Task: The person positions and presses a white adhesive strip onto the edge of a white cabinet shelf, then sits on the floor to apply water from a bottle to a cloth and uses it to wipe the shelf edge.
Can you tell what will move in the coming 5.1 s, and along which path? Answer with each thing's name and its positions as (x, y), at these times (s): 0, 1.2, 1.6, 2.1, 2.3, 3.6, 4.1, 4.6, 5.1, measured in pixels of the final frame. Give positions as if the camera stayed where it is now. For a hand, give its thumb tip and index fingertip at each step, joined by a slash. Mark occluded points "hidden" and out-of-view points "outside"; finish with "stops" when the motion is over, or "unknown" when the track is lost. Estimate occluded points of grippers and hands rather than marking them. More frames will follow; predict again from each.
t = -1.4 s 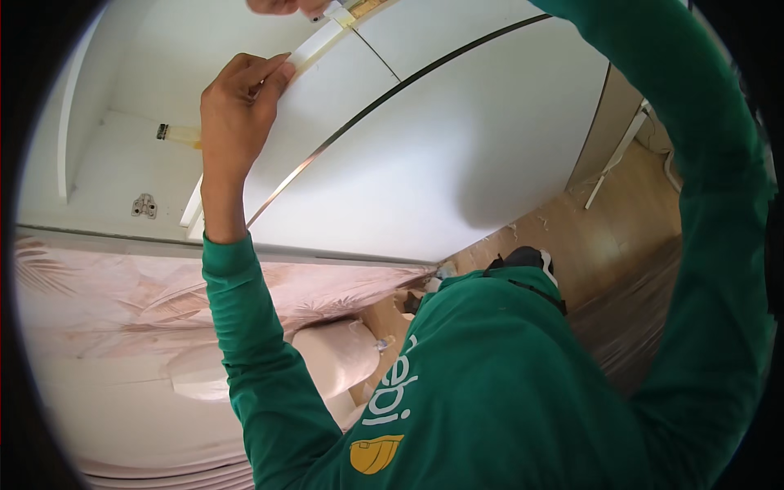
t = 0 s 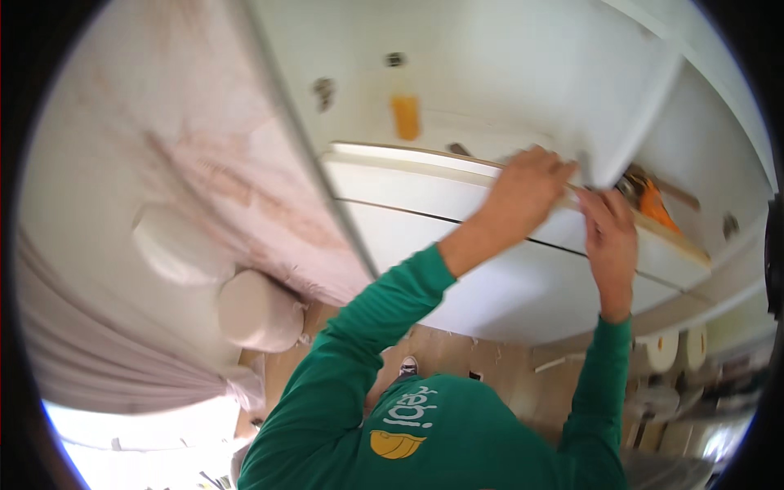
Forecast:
white edge banding strip: (431, 164) (432, 212) (455, 167) (460, 178) (466, 179) (471, 171) (462, 165) stops
left hand: (559, 195)/(571, 169) (329, 137)/(327, 140) (337, 128)/(334, 126) (339, 130)/(338, 126) (336, 132)/(336, 126) (342, 130)/(346, 125) (334, 137)/(333, 135) (349, 146)/(336, 146) (345, 142)/(343, 133)
right hand: (589, 208)/(582, 190) (612, 257)/(610, 268) (610, 213)/(610, 219) (599, 216)/(603, 218) (590, 219)/(600, 219) (587, 218)/(601, 227) (571, 201)/(588, 211) (567, 197)/(585, 203) (567, 196)/(585, 203)

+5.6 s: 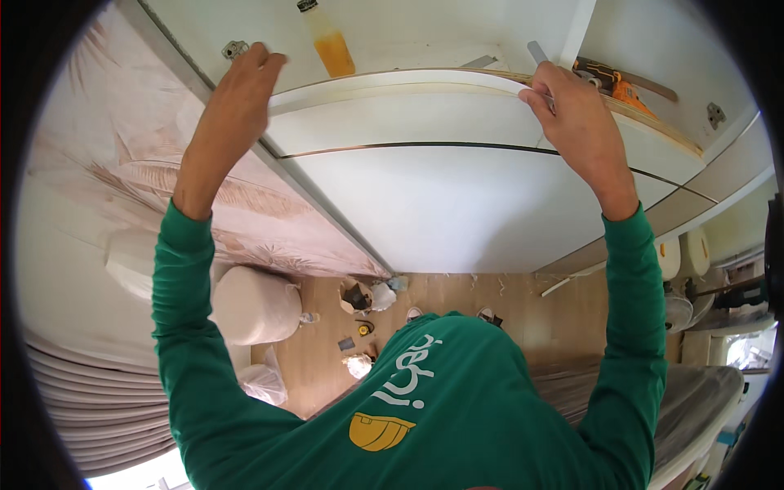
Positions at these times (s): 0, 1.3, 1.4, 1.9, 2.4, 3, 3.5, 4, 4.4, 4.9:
white edge banding strip: (398, 78) (403, 76) (400, 76) (443, 79) (444, 77) (444, 78) (426, 79) (412, 81) (409, 78) (416, 79)
left hand: (271, 87)/(289, 59) (376, 78)/(373, 71) (380, 75)/(377, 69) (434, 76)/(448, 67) (432, 70)/(463, 65) (442, 68)/(459, 64) (469, 72)/(480, 68) (512, 82)/(511, 79) stops
right hand: (529, 91)/(548, 93) (539, 83)/(545, 80) (541, 85)/(546, 81) (548, 90)/(546, 84) (543, 81)/(554, 84) (522, 77)/(531, 70) (603, 65)/(599, 61) (621, 144)/(621, 139) (572, 102)/(592, 96) (559, 78)/(587, 60)

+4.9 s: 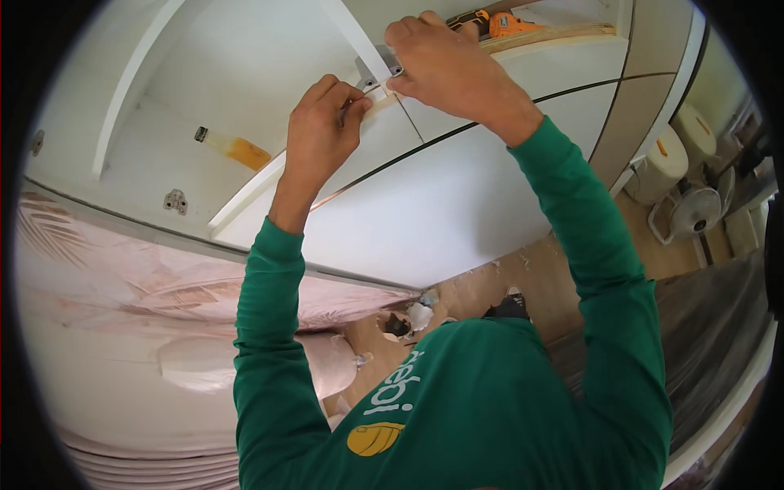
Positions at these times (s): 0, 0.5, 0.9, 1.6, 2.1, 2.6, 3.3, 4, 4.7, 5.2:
white edge banding strip: (279, 163) (272, 155) (273, 147) (256, 170) (288, 167) (318, 130) (298, 146) stops
left hand: (362, 100)/(357, 101) (370, 92)/(360, 96) (372, 81)/(355, 88) (364, 97)/(355, 100) (373, 102)/(363, 108) (277, 112)/(272, 85) (180, 249)/(164, 231) (290, 312)/(279, 303) (379, 303)/(368, 288) (391, 315)/(378, 300)
right hand: (391, 73)/(406, 35) (490, 162)/(508, 141) (430, 221)/(443, 203) (403, 82)/(433, 42) (408, 90)/(431, 46) (410, 74)/(420, 41) (402, 79)/(415, 35) (457, 234)/(461, 227) (283, 237)/(265, 220) (226, 205)/(244, 186)

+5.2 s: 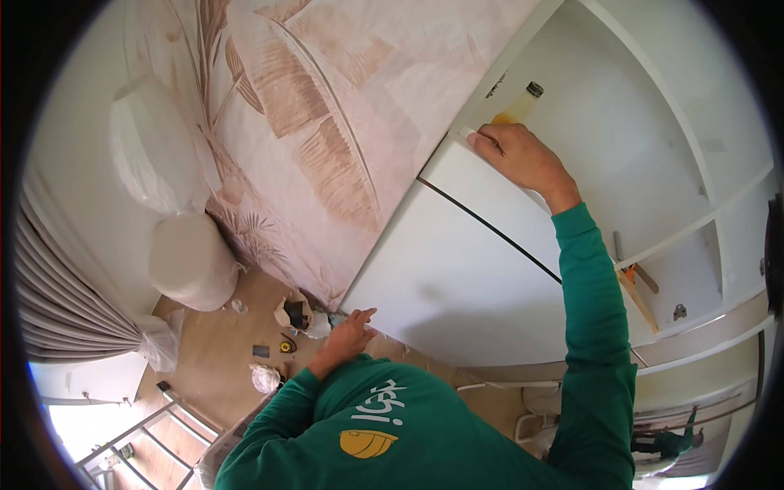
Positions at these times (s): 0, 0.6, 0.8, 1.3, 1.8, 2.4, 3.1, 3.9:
white edge banding strip: (533, 190) (537, 209) (519, 201) (504, 222) (507, 243) (505, 243) (523, 204) (523, 204)
left hand: (374, 332)/(374, 309) (415, 299)/(421, 274) (455, 239)/(446, 198) (468, 162)/(428, 142) (520, 200)/(526, 183) (517, 206)/(526, 187) (643, 63)/(643, 34) (652, 231)/(688, 240)
right hand: (477, 138)/(495, 153) (474, 143)/(486, 156) (506, 162)/(515, 174) (551, 235)/(563, 218) (570, 254)/(580, 249) (570, 254)/(578, 250) (716, 170)/(739, 163) (682, 378)/(685, 373)

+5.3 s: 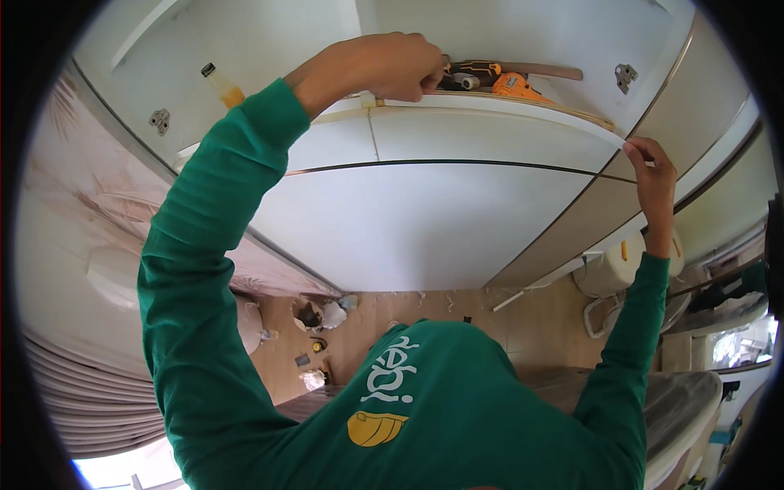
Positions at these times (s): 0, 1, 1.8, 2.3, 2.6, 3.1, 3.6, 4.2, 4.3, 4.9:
white edge banding strip: (508, 105) (525, 102) (518, 101) (505, 105) (502, 104) (509, 106) (509, 105) (517, 106) (516, 107) (498, 108)
left hand: (410, 90)/(412, 87) (388, 85)/(382, 81) (376, 87)/(370, 80) (396, 94)/(387, 88) (397, 91)/(390, 87) (389, 96)/(384, 94) (380, 100)/(388, 92) (494, 78)/(489, 70) (492, 81)/(483, 76) (473, 98)/(470, 94)
right hand: (629, 145)/(631, 142) (611, 105)/(614, 102) (608, 102)/(612, 106) (615, 118)/(620, 119) (616, 121)/(619, 120) (615, 124)/(620, 129) (609, 125)/(612, 125) (538, 70)/(543, 88) (536, 74)/(543, 98) (515, 80)/(522, 91)

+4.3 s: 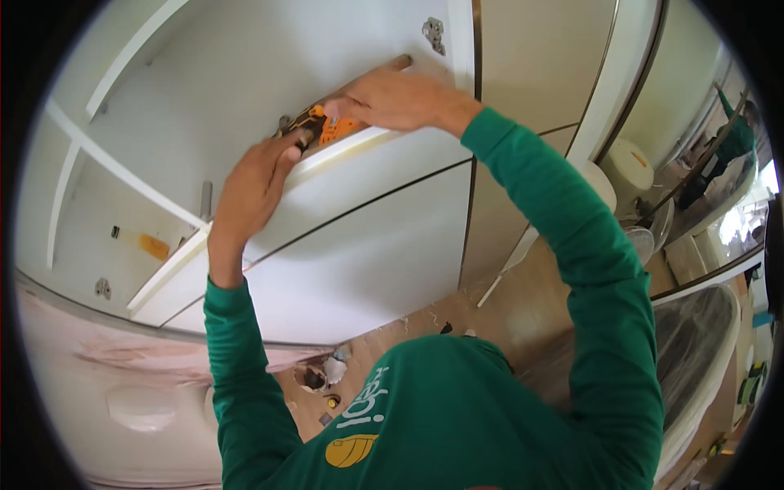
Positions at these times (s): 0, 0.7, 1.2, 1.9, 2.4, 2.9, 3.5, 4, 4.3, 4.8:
white edge banding strip: (333, 151) (316, 164) (297, 180) (290, 181) (290, 184) (286, 184) (313, 171) (321, 166) (310, 171) (301, 173)
left hand: (290, 147)/(294, 138) (289, 170)/(291, 164) (280, 194)/(280, 186) (173, 256)/(164, 241) (212, 249)/(202, 230) (211, 236)/(207, 227) (223, 225)/(206, 239) (222, 228)/(197, 248) (221, 226)/(198, 246) (191, 238)/(178, 221)
right hand: (327, 109)/(367, 117) (308, 131)/(336, 128) (305, 173)/(312, 157) (265, 189)/(284, 163) (241, 216)/(271, 194) (236, 217)/(265, 193) (256, 210)/(278, 182) (352, 152)/(351, 109) (438, 108)/(427, 80) (375, 137)/(357, 96)

